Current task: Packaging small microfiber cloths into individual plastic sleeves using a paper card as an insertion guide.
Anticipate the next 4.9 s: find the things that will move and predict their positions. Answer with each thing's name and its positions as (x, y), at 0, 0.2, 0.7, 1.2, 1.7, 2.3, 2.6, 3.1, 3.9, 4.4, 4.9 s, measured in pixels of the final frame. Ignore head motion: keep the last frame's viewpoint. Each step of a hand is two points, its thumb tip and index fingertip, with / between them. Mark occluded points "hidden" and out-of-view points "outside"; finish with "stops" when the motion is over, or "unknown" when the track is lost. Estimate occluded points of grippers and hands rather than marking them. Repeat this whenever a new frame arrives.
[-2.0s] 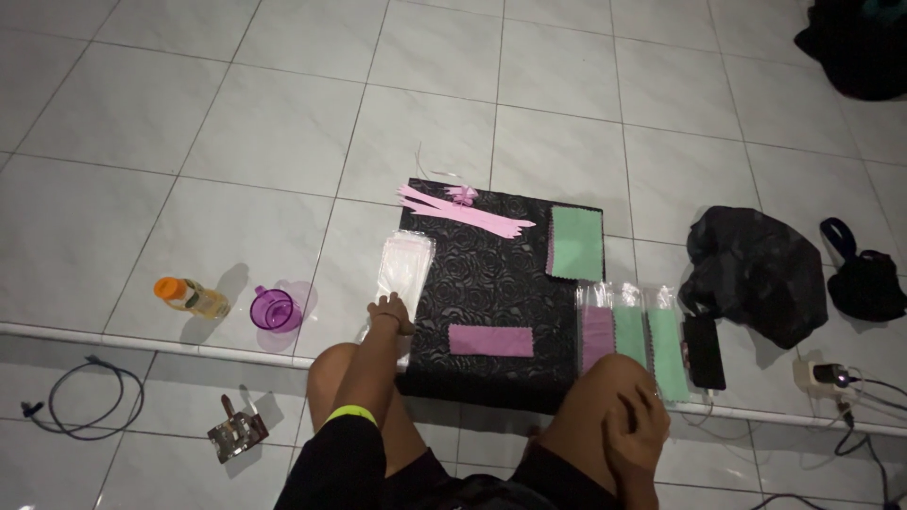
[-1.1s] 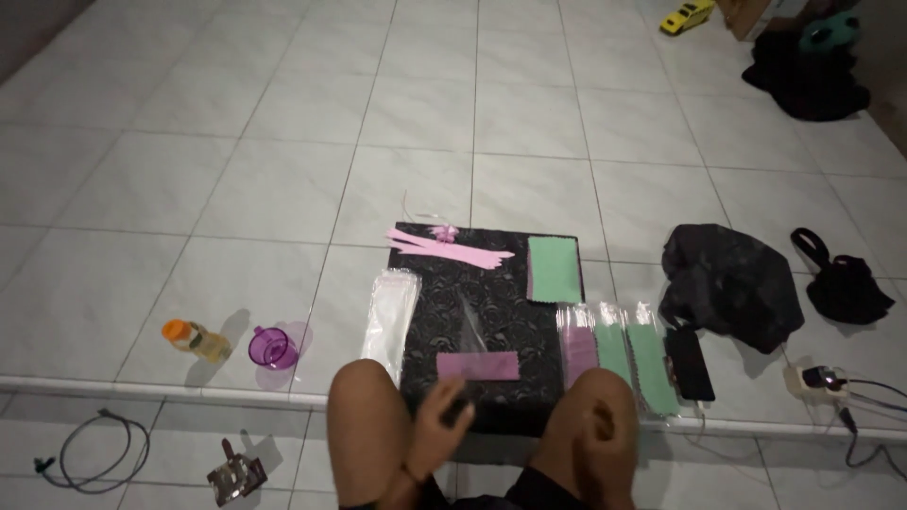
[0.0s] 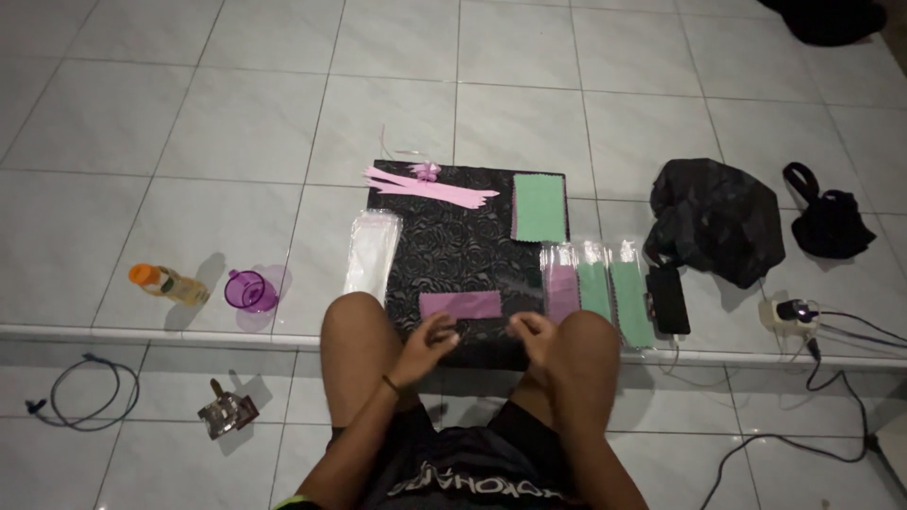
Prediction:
clear plastic sleeve: (485, 327) (482, 320) (476, 344) (478, 339) (473, 340) (475, 336) (472, 338) (474, 339) (493, 328) (490, 330) (469, 337)
left hand: (454, 342)/(447, 316) (458, 337)/(442, 314) (469, 352)/(469, 340) (467, 347)/(466, 343) (457, 346)/(460, 344) (456, 343)/(457, 341) (457, 344)/(458, 341) (458, 345)/(462, 343) (458, 361)/(453, 347) (448, 351)/(438, 338) (463, 356)/(436, 312)
right hand: (514, 321)/(513, 323) (494, 332)/(494, 330) (492, 343)/(486, 342) (494, 332)/(492, 332) (487, 336)/(487, 336) (493, 328)/(502, 303) (480, 339)/(480, 320) (481, 337)/(479, 331) (523, 307)/(523, 307) (526, 312)/(528, 312) (484, 333)/(482, 327)

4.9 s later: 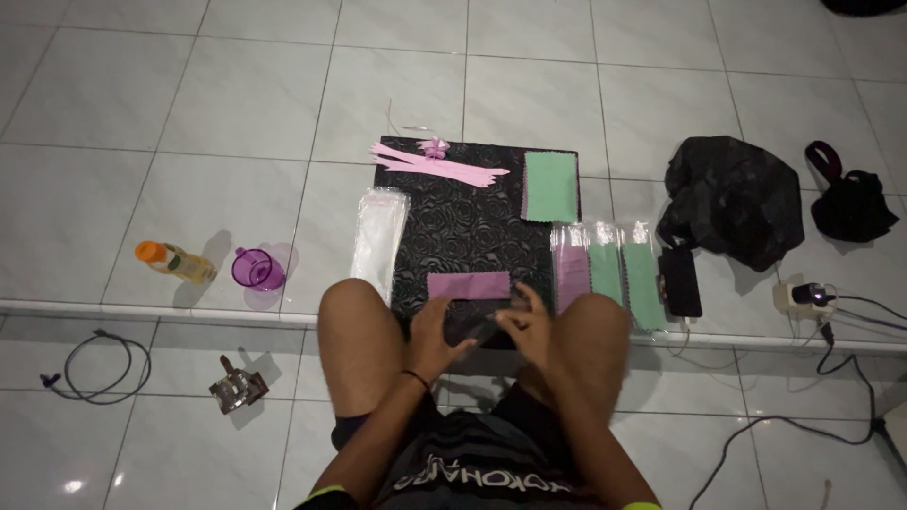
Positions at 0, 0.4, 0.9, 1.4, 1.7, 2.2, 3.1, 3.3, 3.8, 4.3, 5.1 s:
clear plastic sleeve: (482, 322) (475, 306) (460, 315) (423, 319) (425, 315) (434, 316) (442, 315) (442, 315) (432, 316) (429, 321) (432, 259)
purple microfiber cloth: (469, 285) (469, 285) (469, 285) (467, 285) (476, 279) (470, 290) (499, 298) (498, 298) (495, 295) (502, 297) (524, 269)
left hand: (476, 340)/(450, 296) (480, 339)/(460, 295) (458, 332)/(446, 307) (433, 331)/(415, 315) (432, 331)/(417, 311) (436, 333)/(424, 315) (443, 335)/(429, 314) (444, 333)/(429, 312) (434, 331)/(421, 310) (433, 336)/(419, 316) (425, 273)/(421, 246)
right hand: (497, 318)/(496, 312) (469, 334)/(464, 327) (471, 329)/(467, 310) (484, 286)/(478, 268) (470, 294)/(470, 269) (482, 296)/(485, 272) (508, 303)/(510, 291) (500, 299)/(502, 286) (498, 288)/(488, 278) (488, 312)/(488, 294) (519, 270)/(523, 258)

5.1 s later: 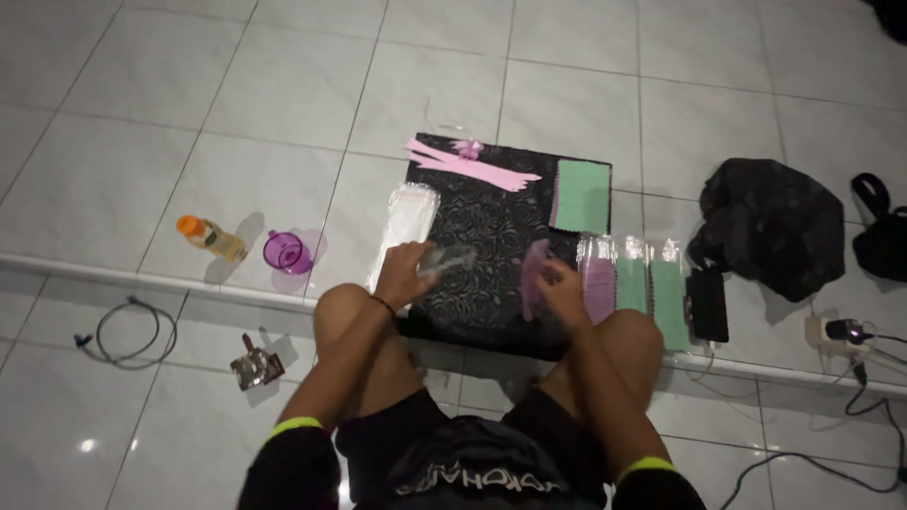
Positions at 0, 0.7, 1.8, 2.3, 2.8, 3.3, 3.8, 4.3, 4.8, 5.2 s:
clear plastic sleeve: (444, 261) (468, 282) (472, 301) (473, 301) (474, 301) (482, 304) (486, 302) (502, 277) (505, 284) (503, 285)
purple microfiber cloth: (534, 278) (536, 295) (539, 304) (532, 304) (522, 304) (504, 306) (495, 304) (506, 276) (506, 284) (504, 285)
left hand: (436, 275)/(433, 247) (455, 297)/(457, 271) (455, 307)/(463, 282) (457, 308)/(466, 284) (476, 319)/(469, 283) (475, 310)/(472, 288) (463, 294)/(465, 288) (465, 291)/(467, 277) (470, 298)/(471, 282) (475, 302)/(475, 284)
right hand: (529, 278)/(534, 267) (522, 299)/(531, 274) (504, 309)/(500, 301) (498, 312)/(497, 298) (506, 305)/(498, 297) (503, 307)/(501, 299) (514, 318)/(513, 296) (532, 280)/(537, 265) stops

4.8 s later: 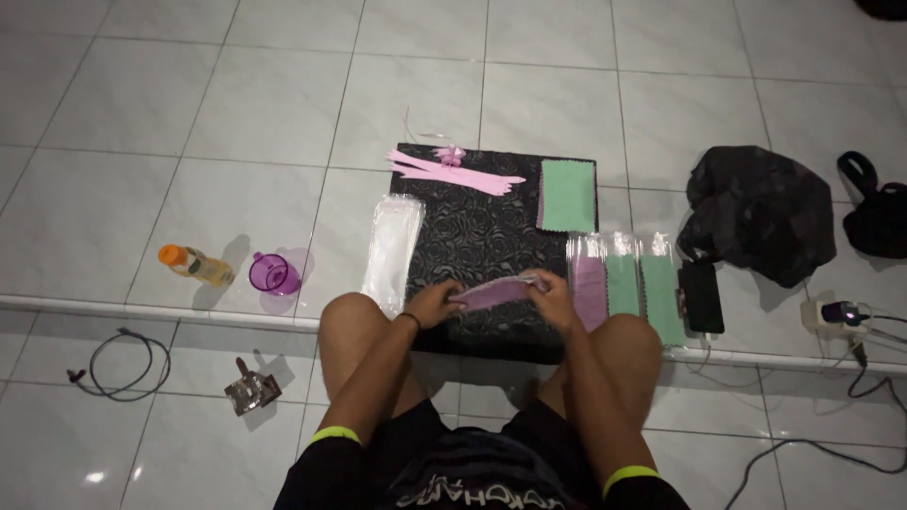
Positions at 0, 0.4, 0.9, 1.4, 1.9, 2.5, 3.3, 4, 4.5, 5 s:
clear plastic sleeve: (495, 293) (493, 294) (491, 298) (486, 302) (483, 301) (484, 299) (479, 308) (478, 316) (478, 325) (483, 319)
purple microfiber cloth: (496, 293) (494, 294) (492, 300) (487, 302) (483, 301) (484, 299) (479, 309) (478, 318) stops
left hand: (461, 309)/(461, 293) (466, 312)/(465, 295) (471, 310)/(470, 293) (473, 311)/(472, 294) (472, 308)/(472, 291) (472, 306)/(472, 290) (470, 309)/(473, 298) (472, 312)/(473, 306) (472, 319)/(475, 304) (479, 330)/(479, 305)
right hand: (522, 291)/(519, 277) (523, 290)/(520, 275) (517, 294)/(516, 278) (510, 294)/(508, 280) (505, 291)/(504, 281) (499, 294)/(500, 283) (502, 297)/(500, 283) (498, 304)/(496, 292) (497, 298)/(495, 293) (494, 292)/(492, 282)

